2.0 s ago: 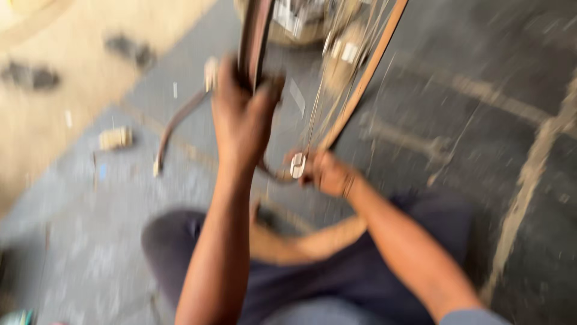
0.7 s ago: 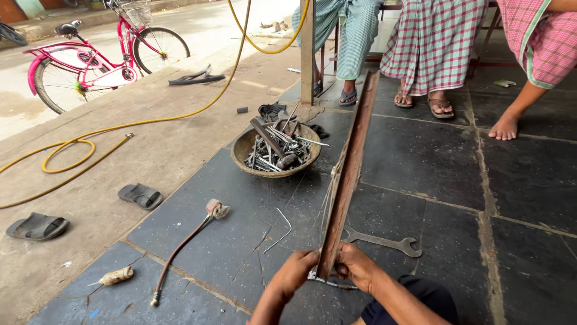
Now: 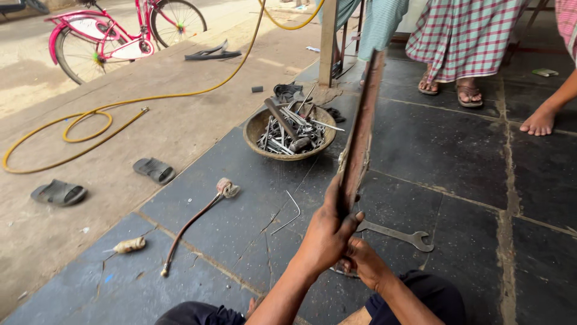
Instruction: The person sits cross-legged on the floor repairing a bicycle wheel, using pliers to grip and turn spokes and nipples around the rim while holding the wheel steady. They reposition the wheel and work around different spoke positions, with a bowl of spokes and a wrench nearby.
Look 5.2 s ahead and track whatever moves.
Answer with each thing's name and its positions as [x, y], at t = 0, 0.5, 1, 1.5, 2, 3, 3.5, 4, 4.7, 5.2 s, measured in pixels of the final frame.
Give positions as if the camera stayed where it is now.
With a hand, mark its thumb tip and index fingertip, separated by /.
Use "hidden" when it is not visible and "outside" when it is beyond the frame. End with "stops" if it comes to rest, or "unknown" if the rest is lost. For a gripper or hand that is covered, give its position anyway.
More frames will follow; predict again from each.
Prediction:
rusty spoked bicycle wheel: [357, 155] [384, 173] [397, 187] [387, 180] [360, 181] [375, 191] [402, 197] [407, 205] [396, 211] [377, 220]
left hand: [358, 215]/[336, 174] [363, 250]/[349, 209] [344, 268]/[349, 270] [351, 264]/[362, 267] [353, 264]/[363, 267] [352, 284]/[358, 281] [361, 285]/[361, 282] [351, 296]/[350, 294] [355, 312]/[355, 302] [333, 234]/[350, 214]
right hand: [343, 244]/[339, 251] [348, 258]/[347, 246] [344, 257]/[352, 273] [361, 239]/[351, 248] [374, 236]/[358, 224] [391, 236]/[355, 241] [390, 259]/[371, 261] [365, 271]/[362, 265] [366, 300]/[358, 290] [347, 300]/[337, 292]

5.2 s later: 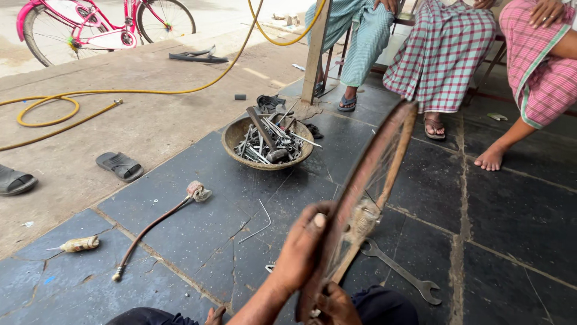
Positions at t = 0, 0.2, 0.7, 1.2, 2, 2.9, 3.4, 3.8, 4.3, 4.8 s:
rusty spoked bicycle wheel: [361, 215] [348, 213] [297, 186] [262, 205] [267, 207] [261, 206] [262, 208] [263, 209] [262, 210] [257, 210]
round metal spoke key: [316, 310] [299, 298] [266, 264] [256, 273] [260, 287] hidden hidden hidden hidden hidden
left hand: [327, 216]/[340, 202] [325, 236]/[307, 193] [235, 211]/[231, 203] [223, 248]/[218, 237] [245, 282]/[239, 283] [258, 288]/[254, 290] [259, 291]/[253, 292] [259, 290]/[255, 290] [257, 293]/[249, 292] [251, 291]/[250, 292]
right hand: [323, 297]/[313, 290] [307, 284]/[304, 285] [264, 251]/[264, 260] [252, 276]/[251, 274] [253, 271]/[265, 278] [251, 275]/[249, 270] [267, 266]/[272, 263] [253, 283]/[248, 270] [252, 280]/[249, 278] [259, 277]/[249, 266]

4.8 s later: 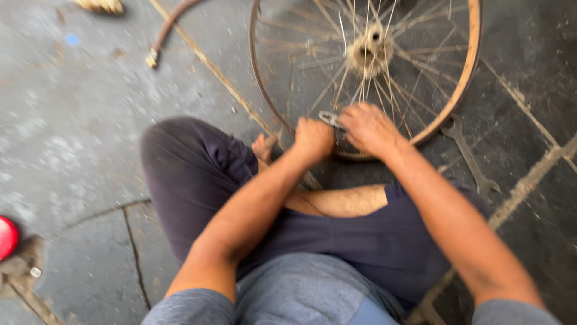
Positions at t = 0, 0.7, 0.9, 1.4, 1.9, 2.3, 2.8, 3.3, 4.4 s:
rusty spoked bicycle wheel: [368, 52] [366, 36] [375, 52] [375, 58] [348, 55] [366, 69] [387, 75] [387, 80] [391, 80]
round metal spoke key: hidden [327, 126] [313, 123] [311, 120] [304, 121] [304, 121] [315, 129] [314, 139] [314, 132]
left hand: [326, 139]/[322, 139] [288, 37]/[263, 38] [295, 21]/[284, 24] [298, 18]/[301, 25] [285, 9]/[290, 10] [295, 29]/[300, 27] [305, 36]/[308, 35] [307, 39]/[311, 38] [296, 40]/[285, 36]
right hand: [348, 136]/[341, 121] [339, 119]/[324, 115] [317, 129]/[313, 114] [301, 114]/[314, 123] [295, 117]/[309, 125] [319, 110]/[322, 109] [313, 137]/[313, 122] [312, 130]/[311, 135] [304, 148]/[311, 130]

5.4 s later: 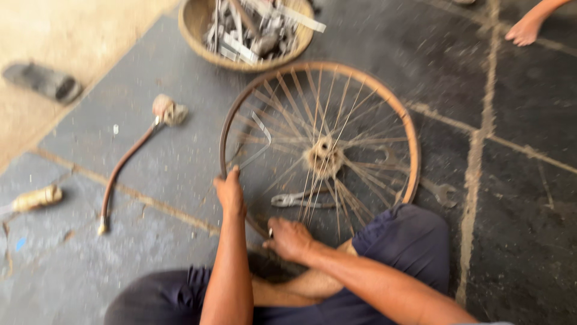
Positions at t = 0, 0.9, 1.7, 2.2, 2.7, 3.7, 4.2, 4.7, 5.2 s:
rusty spoked bicycle wheel: [323, 158] [330, 167] [320, 168] [323, 167] [321, 164] hidden hidden [317, 160] [322, 166]
round metal spoke key: [271, 234] hidden [296, 246] [300, 243] hidden hidden hidden hidden hidden
left hand: [235, 165]/[225, 171] [289, 217]/[276, 195] [294, 220]/[280, 203] [294, 223]/[290, 220] [301, 236]/[297, 231] unknown
right hand: [265, 246]/[273, 229] [285, 260]/[287, 243] [290, 249]/[293, 239] [300, 260]/[305, 248] [308, 242]/[308, 237] unknown

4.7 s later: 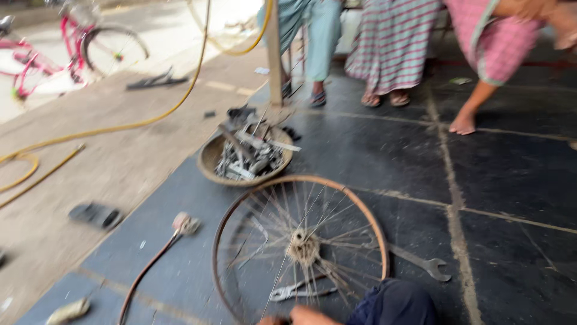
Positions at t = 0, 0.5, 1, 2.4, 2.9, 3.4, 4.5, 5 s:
left hand: outside/[288, 322] outside/[287, 323] [255, 287]/[220, 285] [245, 295]/[228, 307] [246, 292]/[217, 295] [307, 282]/[278, 249] [308, 287]/[277, 253] outside

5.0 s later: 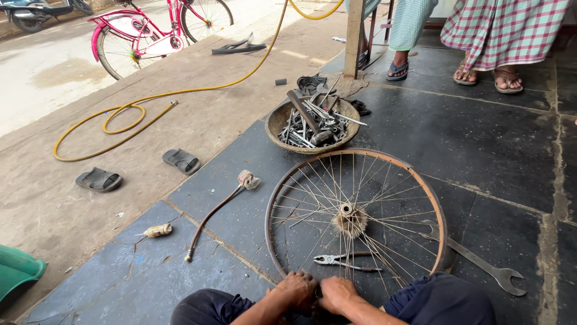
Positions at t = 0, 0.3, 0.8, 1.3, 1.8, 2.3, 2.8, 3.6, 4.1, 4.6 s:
round metal spoke key: hidden hidden hidden [319, 296] [330, 262] [305, 266] [308, 278] [304, 279] stops
left hand: [317, 310]/[313, 288] [323, 311]/[322, 283] [320, 299]/[319, 282] [316, 298]/[320, 287] [317, 302]/[318, 296] [291, 257]/[289, 253] [293, 257]/[296, 257] [294, 253]/[294, 253] stops
right hand: [316, 306]/[328, 294] [326, 307]/[333, 296] [321, 303]/[328, 288] [329, 290]/[327, 289] [331, 262]/[333, 256] [309, 268]/[302, 261] [307, 278]/[302, 270] [308, 278]/[304, 270] [306, 277]/[304, 274] [300, 276]/[298, 275]

